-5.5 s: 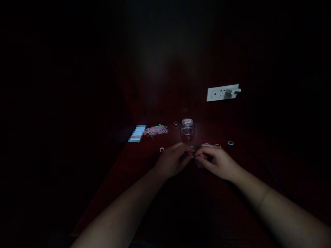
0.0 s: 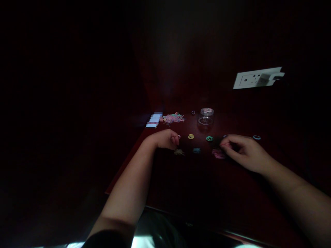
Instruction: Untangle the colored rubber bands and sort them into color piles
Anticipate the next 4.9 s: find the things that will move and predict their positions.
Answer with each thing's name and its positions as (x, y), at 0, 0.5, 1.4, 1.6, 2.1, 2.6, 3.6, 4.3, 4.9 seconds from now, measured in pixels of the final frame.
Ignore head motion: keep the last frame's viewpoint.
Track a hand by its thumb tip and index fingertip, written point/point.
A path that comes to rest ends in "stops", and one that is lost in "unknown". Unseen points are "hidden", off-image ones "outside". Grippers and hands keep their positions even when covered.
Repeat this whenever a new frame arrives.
small blue rubber band: hidden hidden hidden (191, 126) (214, 140) (215, 144) (215, 146) stops
left hand: (173, 149)/(178, 147) (168, 130)/(169, 131) (173, 127)/(175, 125) (187, 128)/(190, 127) (209, 141)/(211, 139) (212, 146)/(214, 143) (210, 146)/(215, 143) (210, 148)/(214, 145) (211, 150)/(212, 146)
right hand: (221, 147)/(224, 151) (222, 148)/(224, 150) (225, 144)/(224, 147) (223, 143)/(222, 146) (216, 146)/(214, 138) (218, 145)/(217, 147) (217, 146)/(219, 150) stops

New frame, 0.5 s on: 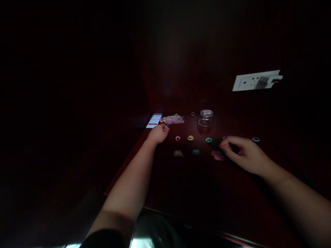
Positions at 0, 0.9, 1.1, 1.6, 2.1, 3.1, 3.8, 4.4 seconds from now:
small blue rubber band: hidden hidden (191, 128) (213, 141) (215, 146) (214, 148) stops
left hand: (168, 132)/(169, 132) (173, 128)/(174, 126) (187, 130)/(189, 129) (209, 142)/(211, 140) (212, 147)/(213, 144) (209, 147)/(214, 144) (209, 149)/(214, 146) (211, 152)/(212, 147)
right hand: (222, 149)/(223, 152) (224, 146)/(223, 148) (222, 145)/(222, 148) (216, 148)/(213, 139) (217, 146)/(217, 149) (217, 148)/(218, 152) stops

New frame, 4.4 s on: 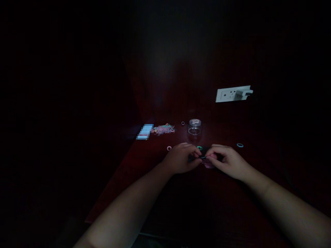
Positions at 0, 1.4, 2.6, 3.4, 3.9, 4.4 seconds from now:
small blue rubber band: (203, 157) (203, 157) (199, 155) (189, 160) (188, 160) hidden
left hand: (201, 160)/(201, 156) (200, 160)/(202, 157) (196, 156)/(196, 156) (188, 163)/(188, 161) (189, 164)/(189, 157) (179, 146)/(180, 146)

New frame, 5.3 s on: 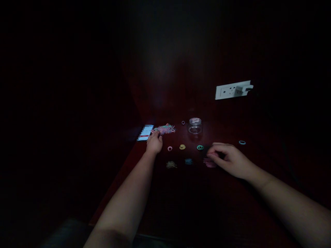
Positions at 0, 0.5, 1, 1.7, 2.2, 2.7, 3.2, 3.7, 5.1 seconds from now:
small purple rubber band: hidden hidden hidden hidden (191, 144) (204, 154) stops
left hand: (161, 136)/(160, 132) (154, 133)/(156, 132) (159, 140)/(158, 136) (159, 141)/(158, 142) (189, 145)/(190, 142) (202, 155)/(198, 152) (203, 156)/(201, 153) (202, 155)/(201, 153) (199, 155)/(200, 153)
right hand: (208, 155)/(212, 161) (208, 155)/(211, 161) (207, 156)/(212, 162) (207, 155)/(212, 161) (212, 146)/(212, 149) (206, 156)/(203, 154) (208, 155)/(208, 157) (208, 156)/(208, 155) (208, 157)/(207, 160)

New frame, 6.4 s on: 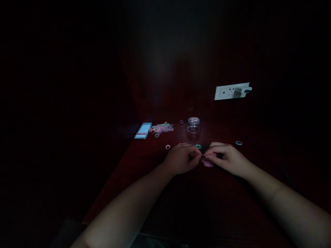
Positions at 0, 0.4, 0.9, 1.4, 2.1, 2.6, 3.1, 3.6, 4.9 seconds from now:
small purple rubber band: (203, 156) (204, 155) (207, 155) (210, 157) (232, 156) (231, 157) hidden hidden hidden
left hand: (199, 157)/(201, 157) (199, 157)/(200, 158) (200, 157)/(200, 158) (201, 159)/(202, 159) (198, 157)/(199, 158) (199, 157)/(199, 158) (198, 157)/(199, 158) (195, 153)/(195, 154) (156, 136)/(155, 132)
right hand: (205, 157)/(204, 159) (207, 155)/(206, 158) (208, 154)/(209, 157) (212, 155)/(212, 159) (234, 156)/(232, 158) (233, 157)/(232, 158) (235, 148)/(232, 152) (230, 152)/(229, 154) (227, 139)/(226, 143)

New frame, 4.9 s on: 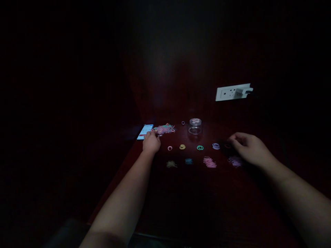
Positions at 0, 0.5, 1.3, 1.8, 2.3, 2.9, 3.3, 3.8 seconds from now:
small pink rubber band: hidden hidden hidden hidden hidden (161, 135) (160, 134) (179, 136)
left hand: (158, 138)/(157, 133) (158, 140)/(159, 135) (158, 140)/(158, 135) (160, 140)/(161, 137) (160, 136)/(162, 134) (161, 135)/(160, 135) (159, 135)/(161, 133) (177, 137)/(177, 136)
right hand: (230, 140)/(229, 143) (229, 141)/(228, 145) (228, 142)/(228, 146) (227, 142)/(228, 146) (226, 142)/(227, 147) (225, 142)/(228, 147) (225, 142)/(227, 148) (215, 150)/(216, 152)

